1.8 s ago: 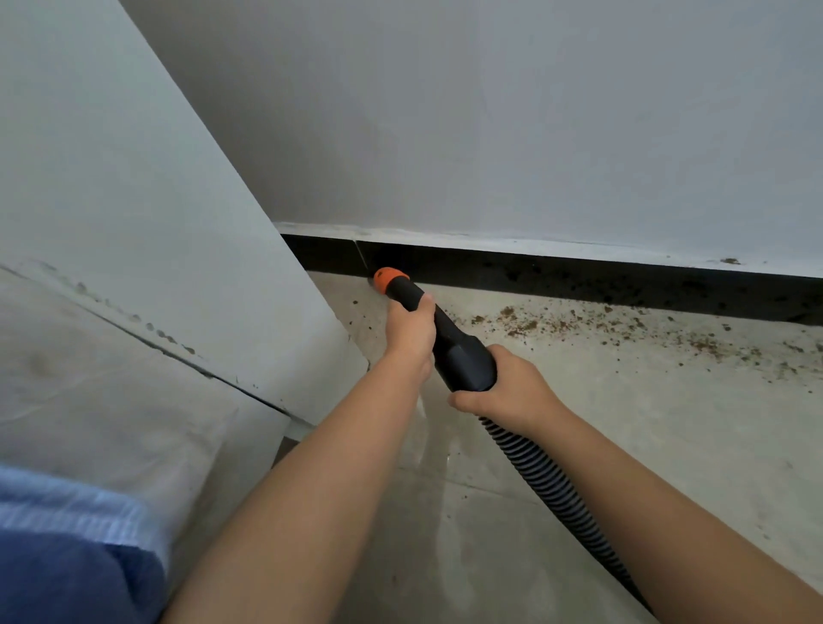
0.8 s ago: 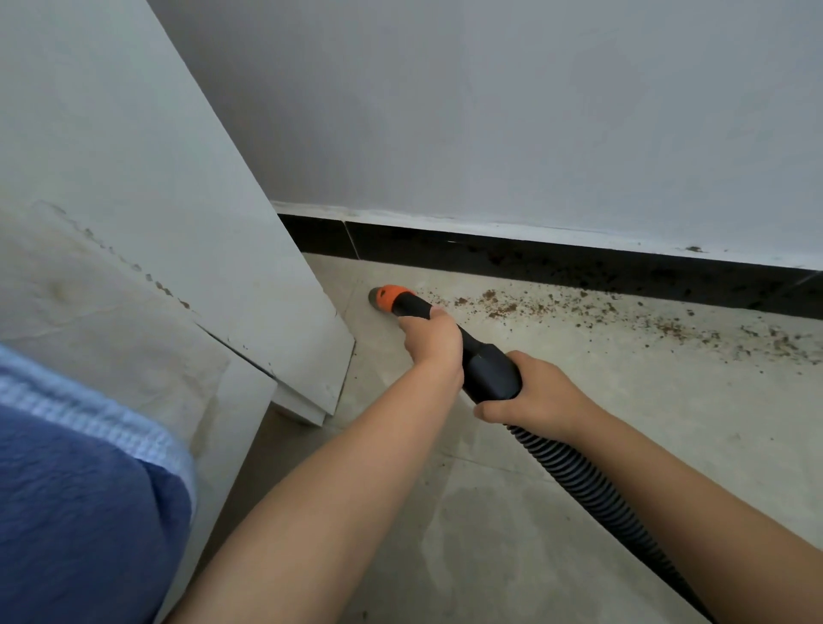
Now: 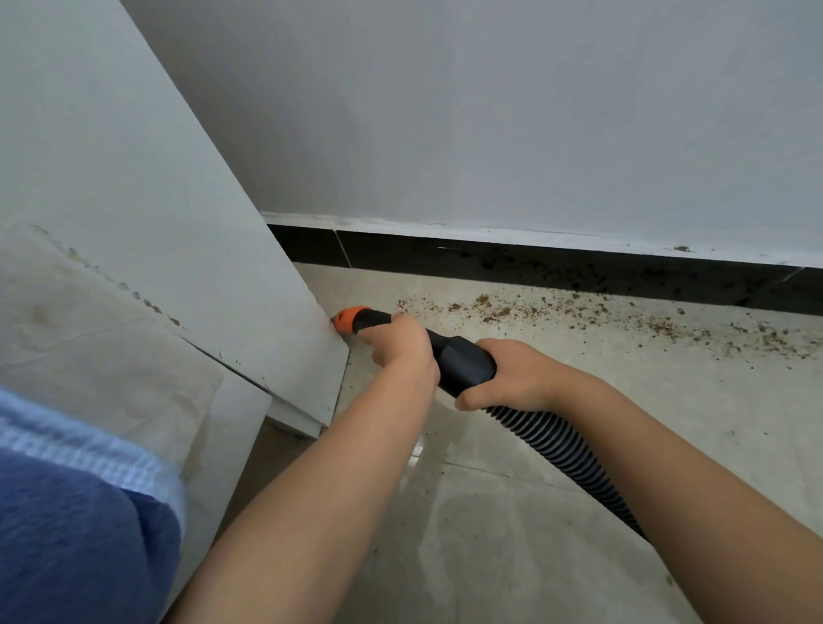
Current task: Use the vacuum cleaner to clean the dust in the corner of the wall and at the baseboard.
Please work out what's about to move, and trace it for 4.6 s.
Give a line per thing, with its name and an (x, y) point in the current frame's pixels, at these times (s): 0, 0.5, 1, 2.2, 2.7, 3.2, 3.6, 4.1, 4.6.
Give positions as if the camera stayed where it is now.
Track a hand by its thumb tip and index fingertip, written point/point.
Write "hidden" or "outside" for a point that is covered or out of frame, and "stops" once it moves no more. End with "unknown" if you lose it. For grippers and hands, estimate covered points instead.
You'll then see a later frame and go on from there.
black vacuum hose with orange-tipped nozzle: (460, 360) (511, 389) (520, 364) (603, 388) (745, 434) (777, 445) (645, 403) (536, 366) (710, 417)
left hand: (401, 320)/(381, 323) (451, 327)/(421, 330) (480, 298)/(452, 300) (561, 315)/(535, 310) (702, 343)/(672, 338) (730, 350)/(688, 336) (602, 323)/(571, 314) (501, 300)/(483, 297) (662, 327)/(633, 323)
right hand: (450, 398)/(459, 370) (497, 433)/(511, 396) (506, 403)/(528, 373) (593, 430)/(621, 400) (733, 473)/(771, 448) (760, 480)/(794, 450) (627, 436)/(654, 406) (523, 400)/(550, 371) (694, 450)/(726, 424)

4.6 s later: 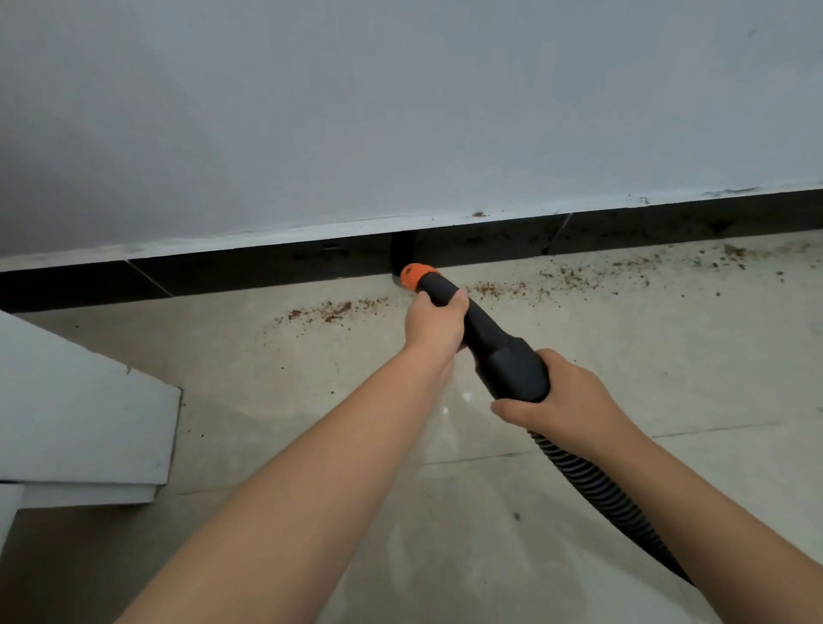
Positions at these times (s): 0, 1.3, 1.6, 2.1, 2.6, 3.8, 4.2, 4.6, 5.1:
black vacuum hose with orange-tipped nozzle: (507, 363) (647, 378) (614, 375) (418, 367) (334, 402) (457, 389) (510, 383) (561, 384) (639, 376)
left hand: (460, 291)/(445, 292) (620, 293)/(589, 283) (582, 295)/(549, 288) (370, 295)/(343, 292) (282, 335)/(261, 344) (404, 309)/(376, 315) (464, 300)/(435, 309) (518, 298)/(492, 308) (611, 298)/(556, 296)
right hand: (489, 399)/(513, 367) (625, 403)/(655, 383) (594, 405)/(624, 382) (396, 413)/(422, 371) (303, 456)/(333, 414) (436, 434)/(462, 400) (493, 428)/(522, 395) (548, 426)/(580, 399) (626, 413)/(658, 394)

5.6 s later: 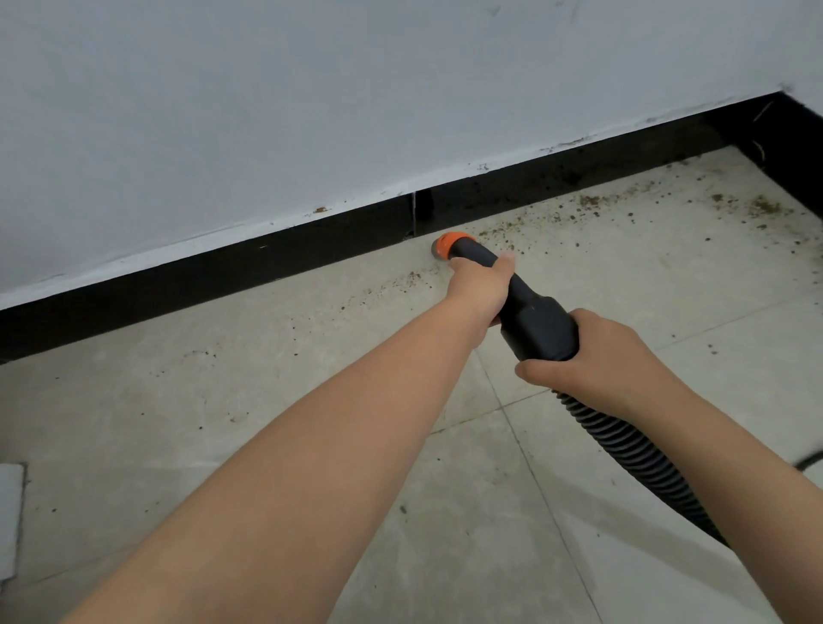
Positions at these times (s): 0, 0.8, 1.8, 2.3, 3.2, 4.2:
black vacuum hose with orange-tipped nozzle: (535, 323) (236, 428) (258, 438) (125, 415) (43, 423) (473, 334)
left hand: (508, 253)/(464, 263) (193, 354)/(167, 359) (212, 365)/(190, 371) (78, 363)/(79, 377) outside (437, 265)/(414, 269)
right hand: (513, 362)/(548, 344) (196, 492)/(234, 438) (218, 507)/(248, 455) (83, 473)/(115, 433) (6, 476)/(35, 442) (447, 373)/(477, 349)

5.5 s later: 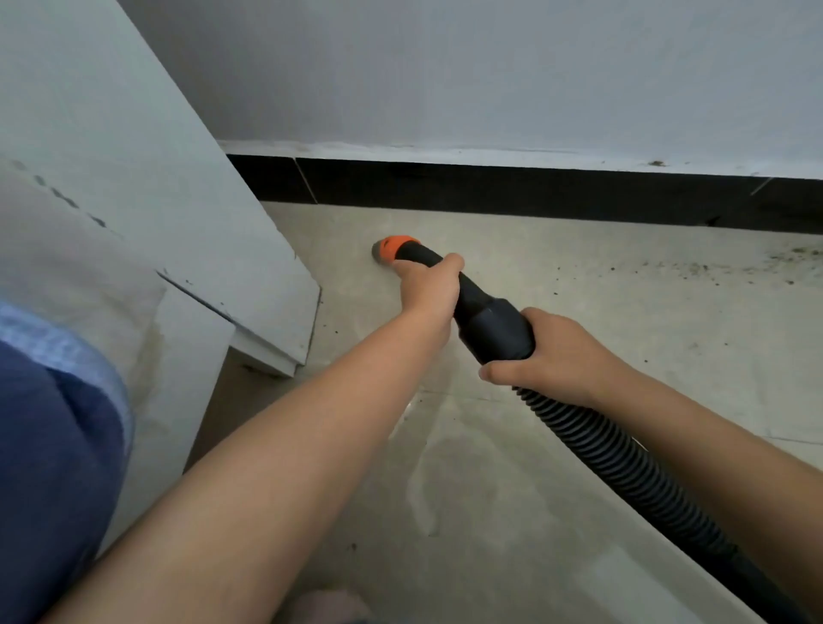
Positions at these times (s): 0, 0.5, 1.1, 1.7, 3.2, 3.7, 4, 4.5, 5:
black vacuum hose with orange-tipped nozzle: (491, 327) (494, 386) (561, 371) (630, 395) (717, 399) (698, 383) (631, 349) (718, 363) (817, 394)
left hand: (460, 263)/(414, 263) (420, 333)/(380, 341) (506, 298)/(469, 299) (570, 311)/(509, 308) (670, 309)/(619, 307) (640, 294)/(582, 291) (591, 269)/(541, 269) (669, 272)/(608, 273) (796, 317)/(716, 300)
right hand: (472, 367)/(494, 336) (492, 433)/(503, 395) (556, 422)/(583, 389) (628, 446)/(661, 410) (719, 462)/(762, 429) (703, 437)/(724, 400) (629, 395)/(658, 367) (707, 412)/(749, 387) outside

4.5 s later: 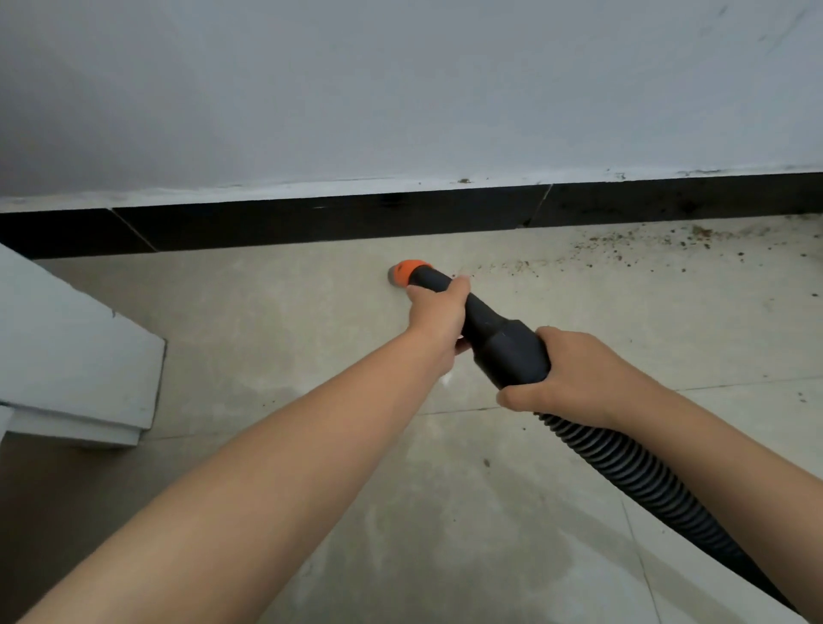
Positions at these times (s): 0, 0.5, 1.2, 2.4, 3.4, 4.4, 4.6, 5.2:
black vacuum hose with orange-tipped nozzle: (505, 349) (580, 358) (672, 356) (594, 376) (452, 330) (665, 299) (706, 313) (721, 337)
left hand: (463, 276)/(428, 283) (562, 298)/(516, 292) (653, 293)/(590, 280) (528, 290)/(481, 296) (403, 259)/(356, 268) (630, 238)/(594, 250) (668, 250)/(624, 261) (675, 261)/(619, 260)
right hand: (489, 395)/(518, 366) (575, 399)/(615, 377) (657, 389)/(687, 371) (573, 415)/(602, 386) (438, 366)/(457, 341) (681, 327)/(710, 315) (719, 346)/(748, 330) (717, 362)/(751, 340)

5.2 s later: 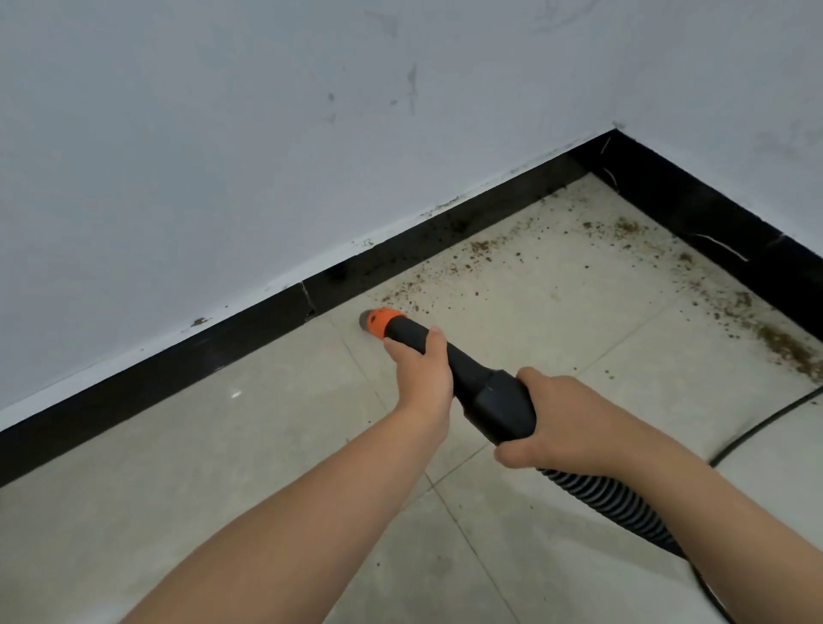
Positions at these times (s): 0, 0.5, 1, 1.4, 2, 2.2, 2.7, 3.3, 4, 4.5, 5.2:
black vacuum hose with orange-tipped nozzle: (495, 401) (465, 387) (500, 382) (540, 353) (583, 309) (598, 296) (604, 301) (483, 365) (327, 485) (128, 592) (64, 606)
left hand: (435, 329)/(397, 334) (423, 313)/(390, 312) (454, 307)/(414, 304) (502, 280)/(464, 276) (561, 242)/(523, 238) (583, 230)/(547, 232) (577, 238)/(541, 241) (429, 301)/(388, 311) (249, 423)/(224, 433) (38, 545)/(32, 560) outside
right hand: (488, 451)/(509, 411) (445, 429)/(476, 393) (487, 414)/(516, 382) (527, 380)/(555, 357) (575, 330)/(601, 316) (589, 314)/(614, 301) (596, 326)/(618, 306) (478, 411)/(497, 376) (319, 565)/(327, 500) outside/(121, 603) outside/(63, 610)

